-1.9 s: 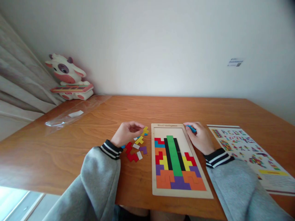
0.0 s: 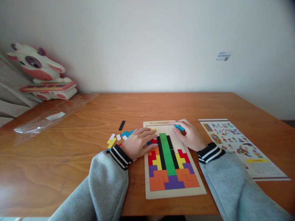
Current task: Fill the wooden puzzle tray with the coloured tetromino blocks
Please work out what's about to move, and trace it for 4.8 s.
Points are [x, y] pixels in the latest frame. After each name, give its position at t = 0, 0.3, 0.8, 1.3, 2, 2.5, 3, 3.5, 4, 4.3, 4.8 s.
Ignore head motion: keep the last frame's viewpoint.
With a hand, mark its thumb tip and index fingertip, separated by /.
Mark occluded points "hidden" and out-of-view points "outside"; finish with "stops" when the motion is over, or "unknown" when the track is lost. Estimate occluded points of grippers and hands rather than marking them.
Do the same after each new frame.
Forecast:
yellow T-shaped block: [153, 131] [155, 132] [157, 133] [157, 135] [156, 136] stops
blue L-shaped block: [179, 128] [172, 132] [169, 132] [169, 133] [172, 131] [174, 133] [175, 131] [176, 128] [176, 128] [175, 130] [174, 128]
left hand: [156, 146]/[158, 137] [156, 147]/[159, 139] [156, 148]/[162, 140] [156, 148]/[159, 143] [153, 140]/[154, 140] [152, 139]/[153, 139] [142, 130]/[144, 128] [118, 130]/[120, 128] [113, 150]/[114, 124] [114, 148]/[113, 124] [124, 140]/[124, 132]
right hand: [174, 129]/[171, 126] [167, 142]/[164, 134] [165, 147]/[161, 135] [165, 148]/[161, 135] [170, 137]/[166, 132] [172, 139]/[168, 137] [173, 134]/[169, 134] [175, 131]/[171, 131] [176, 131]/[171, 130] [176, 131]/[171, 130] [175, 131]/[170, 125]

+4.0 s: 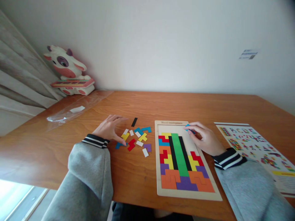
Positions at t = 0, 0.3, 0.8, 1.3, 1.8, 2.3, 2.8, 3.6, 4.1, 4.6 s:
yellow T-shaped block: [143, 138] [143, 138] [143, 138] [143, 138] [143, 138] [143, 138] [143, 138] [143, 138] [147, 137] [156, 131]
red Z-shaped block: [131, 145] [133, 144] [137, 142] stops
left hand: [126, 143]/[128, 120] [126, 142]/[127, 120] [137, 135]/[137, 127] [137, 133]/[139, 129] [138, 132]/[140, 129] [138, 132]/[141, 129] [138, 133]/[144, 130] [142, 136]/[146, 132] [144, 139]/[150, 136] [156, 136]/[155, 130]

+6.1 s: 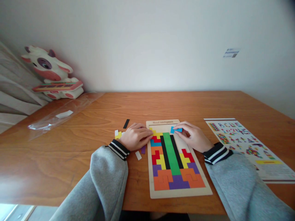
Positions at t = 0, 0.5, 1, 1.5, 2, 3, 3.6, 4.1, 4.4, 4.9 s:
blue L-shaped block: [176, 130] [177, 129] [176, 129] [176, 129] [176, 129] [177, 128] [178, 129] [177, 129] [178, 128] [180, 124]
left hand: [151, 137]/[153, 134] [126, 128]/[129, 126] [126, 137]/[128, 132] [131, 139]/[132, 133] [131, 140]/[134, 136] [132, 143]/[135, 137] [132, 142]/[135, 136] [132, 142]/[134, 136] [132, 141]/[135, 135] [133, 145]/[135, 131]
right hand: [177, 131]/[174, 130] [178, 131]/[176, 129] [177, 131]/[174, 129] [177, 131]/[175, 129] [177, 131]/[175, 129] [177, 130]/[176, 129] [177, 131]/[176, 129] [177, 131]/[176, 130] [178, 130]/[176, 129] [180, 127]/[179, 125]

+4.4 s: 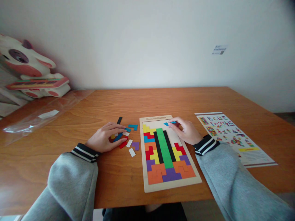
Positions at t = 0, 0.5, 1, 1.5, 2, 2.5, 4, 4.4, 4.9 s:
red Z-shaped block: [124, 141] [124, 141] [124, 141] [124, 141] [124, 141] [124, 143] [122, 135] [122, 132] [139, 121]
left hand: [125, 139]/[127, 133] [126, 142]/[128, 129] [112, 136]/[116, 127] [118, 136]/[120, 130] [117, 141]/[124, 137] [123, 147]/[129, 141] [122, 134]/[125, 134] [122, 133]/[124, 131] [139, 121]/[138, 118]

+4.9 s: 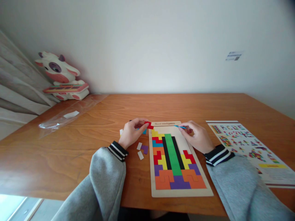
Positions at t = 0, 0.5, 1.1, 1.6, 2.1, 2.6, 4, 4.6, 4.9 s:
red Z-shaped block: [149, 125] [158, 127] [158, 128] stops
left hand: [149, 125]/[148, 122] [158, 126]/[157, 125] [158, 138]/[161, 132] [156, 137]/[158, 134] [154, 136]/[160, 133] [156, 138]/[160, 136] [127, 143]/[129, 135] [144, 153]/[148, 148] [147, 150]/[147, 140]
right hand: [181, 128]/[180, 128] [181, 129]/[179, 128] [181, 129]/[180, 129] [181, 129]/[180, 128] [181, 129]/[179, 129] [182, 127]/[184, 121] [185, 126]/[185, 119] [183, 127]/[181, 120] [183, 127]/[181, 120]

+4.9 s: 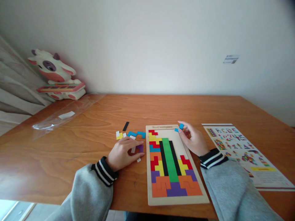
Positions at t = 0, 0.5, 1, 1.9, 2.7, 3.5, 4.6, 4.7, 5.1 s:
blue L-shaped block: [180, 128] [179, 128] [179, 128] [179, 129] [169, 126] [161, 135] stops
purple L-shaped block: [140, 148] [140, 147] [161, 132] [159, 132] stops
left hand: [143, 153]/[143, 143] [143, 151]/[143, 144] [166, 136]/[165, 130] [159, 139]/[160, 134] [147, 140]/[149, 138] [149, 142]/[152, 140] stops
right hand: [180, 130]/[178, 122] [179, 131]/[177, 123] [179, 130]/[177, 123] [179, 131]/[177, 123] [168, 127]/[169, 124] [165, 137]/[160, 137] [161, 145]/[157, 139] [161, 146]/[156, 140] [162, 141]/[157, 135]

